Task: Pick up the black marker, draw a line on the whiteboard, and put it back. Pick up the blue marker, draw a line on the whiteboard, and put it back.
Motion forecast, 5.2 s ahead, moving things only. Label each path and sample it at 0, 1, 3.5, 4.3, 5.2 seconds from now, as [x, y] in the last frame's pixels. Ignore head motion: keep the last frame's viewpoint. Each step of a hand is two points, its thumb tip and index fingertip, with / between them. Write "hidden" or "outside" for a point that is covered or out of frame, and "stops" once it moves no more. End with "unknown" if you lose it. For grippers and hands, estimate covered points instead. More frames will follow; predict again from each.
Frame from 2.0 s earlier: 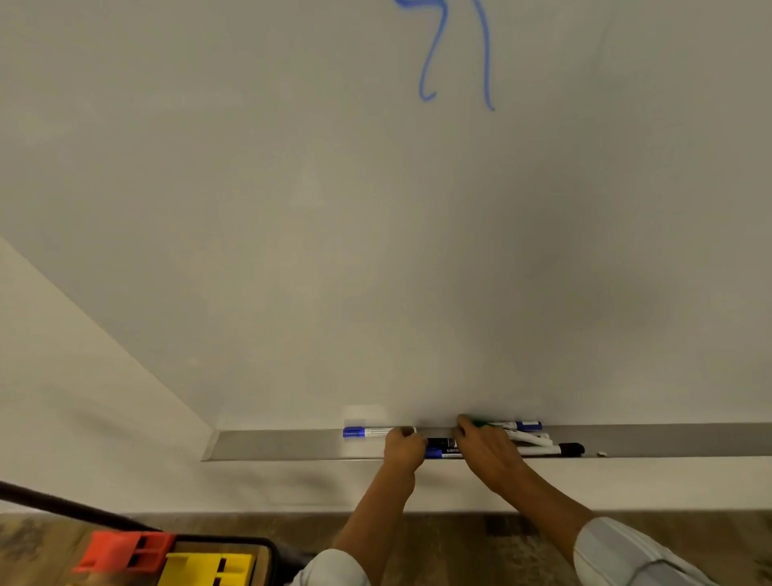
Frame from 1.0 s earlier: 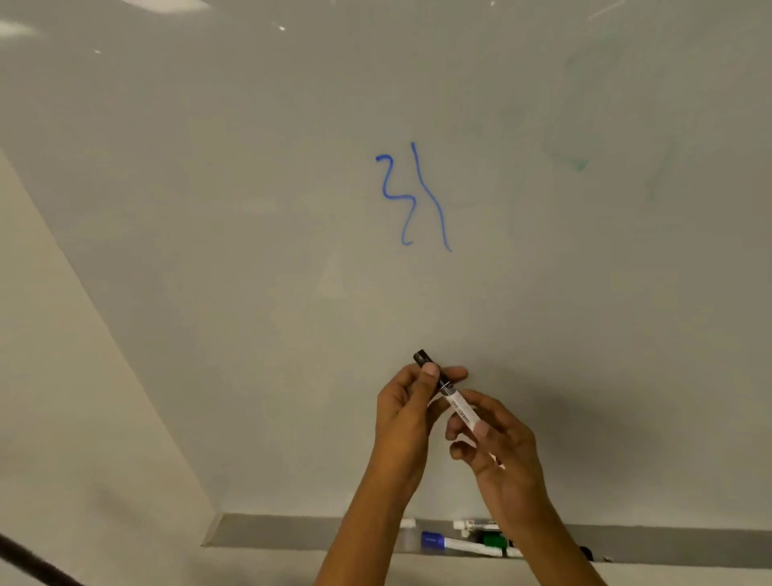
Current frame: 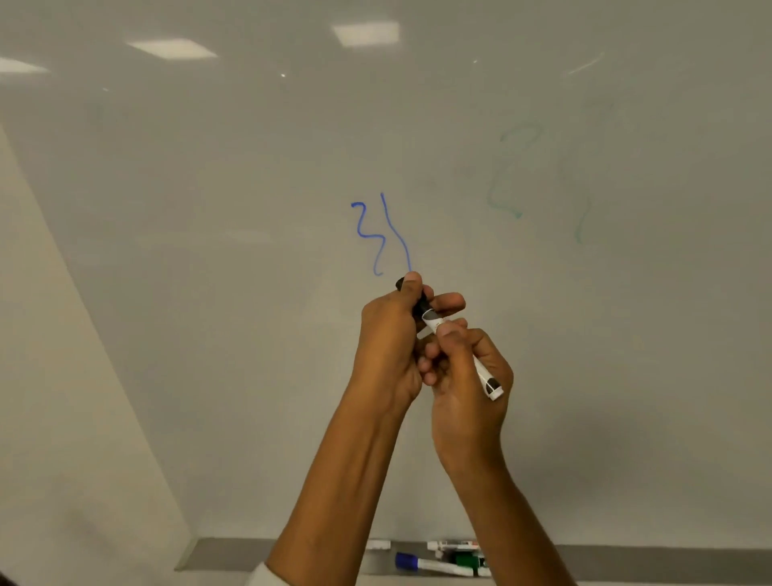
black-capped marker with black end label: [452, 342] [522, 326] [323, 516] [362, 517] [362, 517]
blue-capped Camlin marker: [437, 565] [437, 565] [437, 565] [428, 565] [504, 388]
left hand: [412, 273]/[430, 298] [353, 246]/[360, 241] [317, 532]/[315, 553] [373, 533]/[364, 528] [449, 343]/[482, 354]
right hand: [437, 329]/[427, 347] [504, 309]/[510, 327] [361, 566]/[359, 565] [435, 566]/[433, 555] [506, 377]/[483, 377]

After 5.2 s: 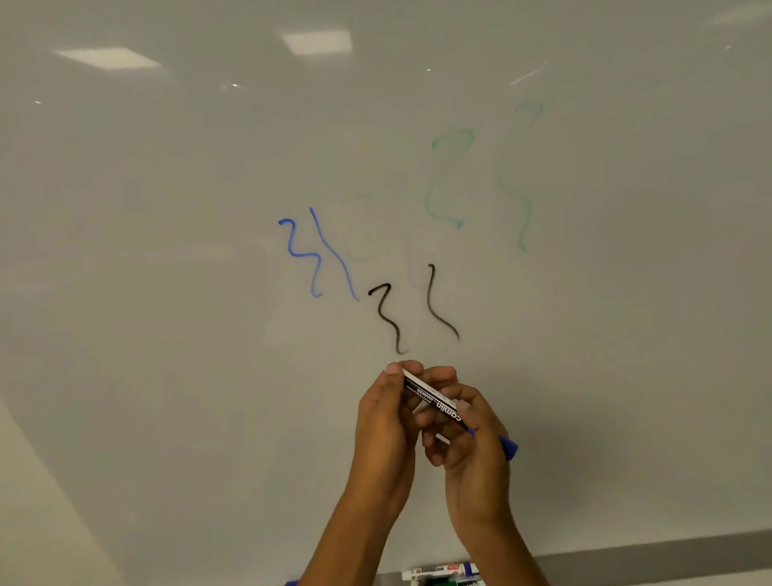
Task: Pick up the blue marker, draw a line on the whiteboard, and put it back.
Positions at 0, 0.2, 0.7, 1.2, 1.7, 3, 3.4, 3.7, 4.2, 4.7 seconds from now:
blue-capped Camlin marker: [451, 412] [425, 421] [485, 342] [473, 396] [544, 339] [540, 423] [447, 463] [400, 517] [376, 504] outside
left hand: [394, 364]/[430, 373] [388, 345]/[420, 370] [422, 338]/[456, 336] [422, 325]/[459, 346] [291, 221]/[344, 227] [414, 339]/[430, 327] [392, 405]/[400, 401] [356, 456]/[362, 454] [328, 480]/[332, 477] outside
right hand: [454, 398]/[431, 400] [479, 406]/[410, 399] [473, 328]/[442, 348] [444, 362]/[441, 359] [513, 289]/[521, 297] [500, 389]/[509, 384] [412, 448]/[420, 446] [360, 500]/[371, 488] [333, 494]/[343, 493] [347, 585]/[350, 585]

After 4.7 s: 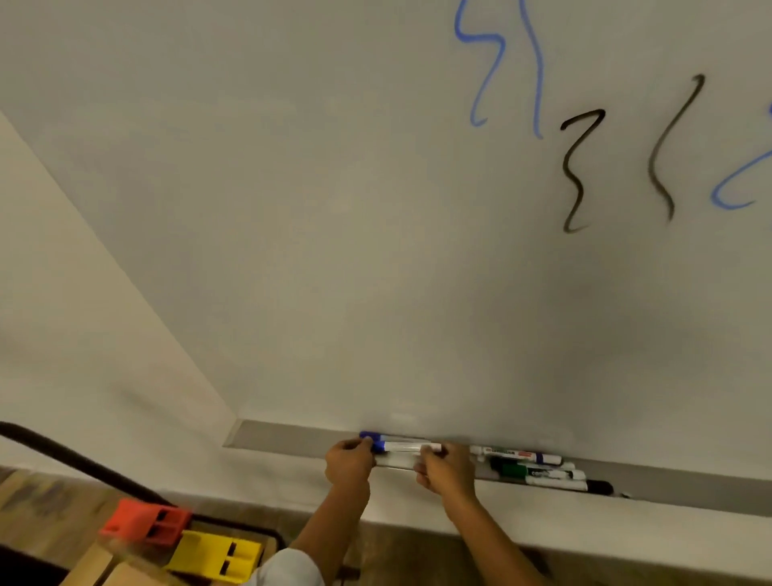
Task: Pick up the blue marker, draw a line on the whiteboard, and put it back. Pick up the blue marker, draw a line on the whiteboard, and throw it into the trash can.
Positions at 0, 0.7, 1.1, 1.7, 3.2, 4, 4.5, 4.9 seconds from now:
blue-capped Camlin marker: [405, 447] [401, 463] [382, 458] stops
blue marker with white-and-blue cap: [523, 457] [523, 457] [524, 457] hidden [699, 307] outside outside outside
left hand: [370, 443]/[367, 449] [372, 448]/[363, 448] [423, 440]/[414, 442] [502, 463]/[495, 466] [627, 181]/[635, 174] [722, 199]/[756, 189] outside outside
right hand: [423, 449]/[424, 449] [413, 472]/[421, 455] [494, 457]/[499, 438] [557, 473]/[560, 466] [711, 253]/[708, 275] outside outside outside

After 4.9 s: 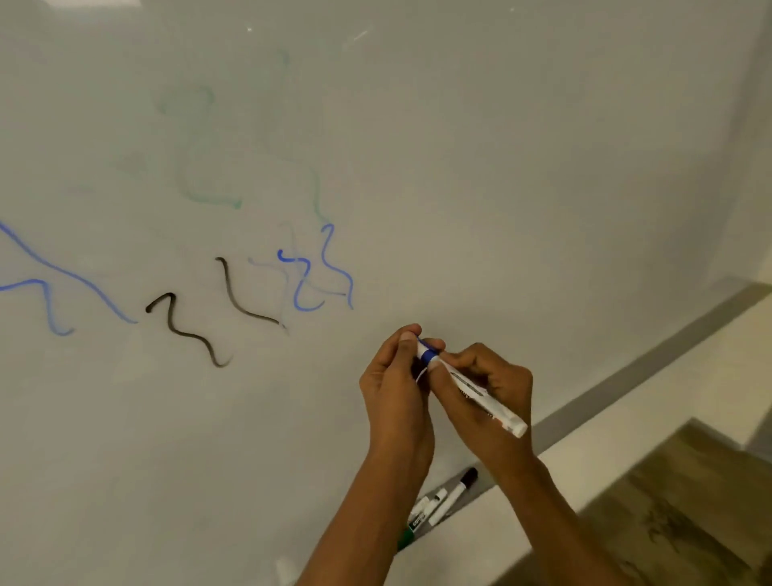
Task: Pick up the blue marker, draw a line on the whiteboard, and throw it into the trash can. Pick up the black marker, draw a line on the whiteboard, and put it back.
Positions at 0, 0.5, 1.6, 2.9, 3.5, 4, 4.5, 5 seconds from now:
blue marker with white-and-blue cap: [469, 387] [622, 478] outside hidden hidden hidden hidden hidden
black-capped marker with white barrel: [452, 497] [452, 497] [452, 497] [476, 466] [355, 394] [228, 435] [201, 391] [241, 356]
left hand: [408, 339]/[426, 332] [563, 437]/[563, 430] outside [416, 487]/[422, 489] [337, 383]/[372, 385] [165, 381]/[212, 373] outside/[1, 364] [1, 361]/[31, 355]
right hand: [422, 369]/[435, 367] [639, 481]/[633, 481] outside [484, 449]/[484, 454] [355, 395]/[335, 391] [229, 423]/[212, 405] [152, 393]/[140, 350] [208, 324]/[229, 330]

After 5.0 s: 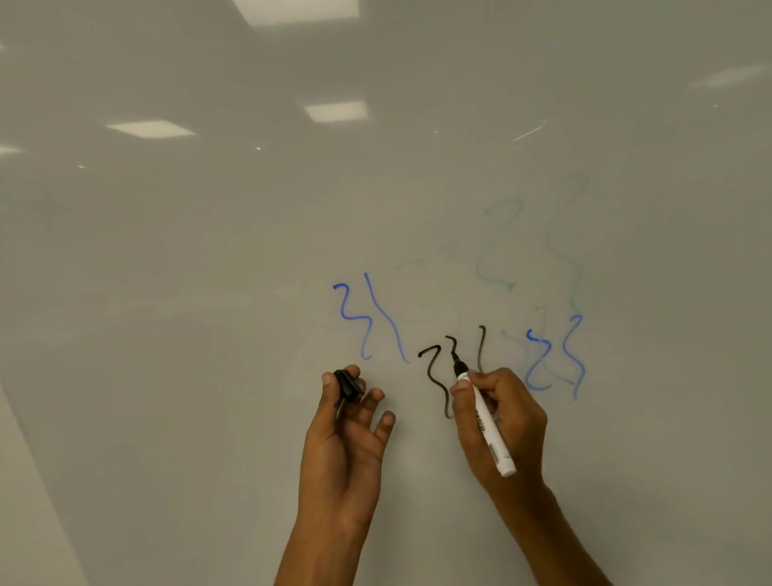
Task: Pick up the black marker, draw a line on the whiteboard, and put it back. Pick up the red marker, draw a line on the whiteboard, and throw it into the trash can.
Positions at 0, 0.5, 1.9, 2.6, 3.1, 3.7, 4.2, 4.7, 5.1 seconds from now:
black-capped marker with white barrel: [485, 416] [500, 442] [483, 572] outside outside outside outside stops
left hand: [337, 369]/[362, 371] [376, 374]/[399, 372] [424, 535]/[427, 546] outside outside outside outside outside outside
right hand: [463, 379]/[472, 388] [478, 399]/[489, 413] [445, 551]/[457, 569] outside outside outside outside outside outside

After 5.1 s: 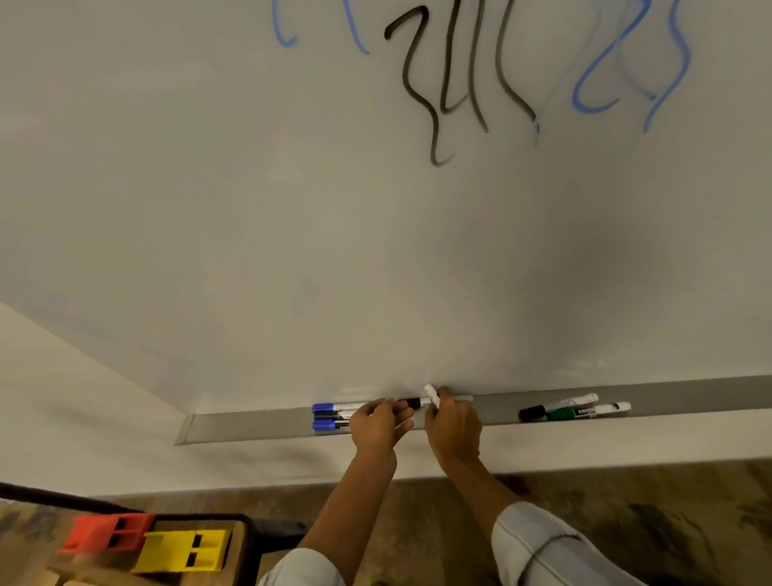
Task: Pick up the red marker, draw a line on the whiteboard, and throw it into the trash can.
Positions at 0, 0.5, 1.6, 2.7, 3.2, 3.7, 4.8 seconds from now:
red marker: [437, 400] [525, 442] outside [560, 293] [319, 183] [384, 177] [729, 306]
left hand: [393, 405]/[394, 403] [431, 379]/[457, 384] [697, 449]/[707, 458] [442, 218]/[491, 230] outside/[67, 35] [103, 95]/[170, 79] [548, 173]/[580, 161]
right hand: [427, 403]/[436, 393] [485, 409]/[487, 406] outside [498, 253]/[483, 271] [290, 146]/[335, 169] [374, 148]/[399, 179] [603, 253]/[608, 287]

